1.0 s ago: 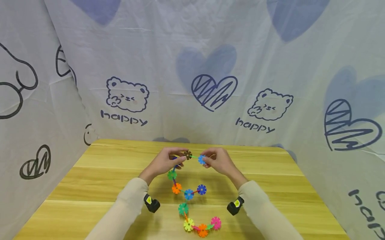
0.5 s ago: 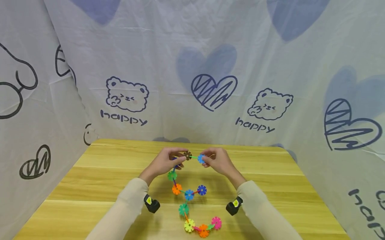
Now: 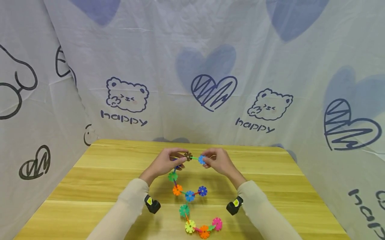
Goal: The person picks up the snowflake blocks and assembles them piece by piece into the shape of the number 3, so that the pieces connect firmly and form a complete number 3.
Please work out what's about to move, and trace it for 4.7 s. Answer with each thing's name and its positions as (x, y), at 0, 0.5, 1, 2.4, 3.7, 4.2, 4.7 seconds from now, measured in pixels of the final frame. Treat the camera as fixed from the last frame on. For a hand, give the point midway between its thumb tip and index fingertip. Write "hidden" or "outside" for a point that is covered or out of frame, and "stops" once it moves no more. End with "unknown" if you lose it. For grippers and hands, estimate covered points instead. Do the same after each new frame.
multicolored snowflake block assembly: (190, 197) (191, 198) (191, 198) (189, 174) (187, 170) (190, 167) (192, 168)
light blue snowflake block: (202, 160) (202, 160) (201, 160) (176, 142) (172, 154) (164, 164) (158, 173)
left hand: (187, 154) (187, 154) (187, 155) (166, 143) (164, 156) stops
right hand: (200, 156) (199, 156) (199, 155) (197, 178) (198, 168) (203, 163) (201, 161)

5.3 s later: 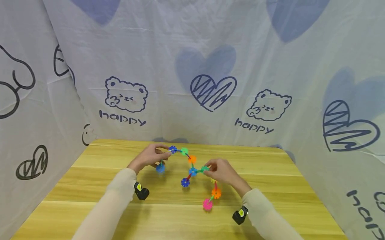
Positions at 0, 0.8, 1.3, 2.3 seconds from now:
multicolored snowflake block assembly: (193, 172) (198, 172) (198, 180) (199, 179)
light blue snowflake block: (161, 169) (174, 164) (178, 164) (180, 165)
left hand: (171, 150) (178, 155) (178, 159) (178, 160)
right hand: (202, 168) (203, 172) (202, 181) (204, 182)

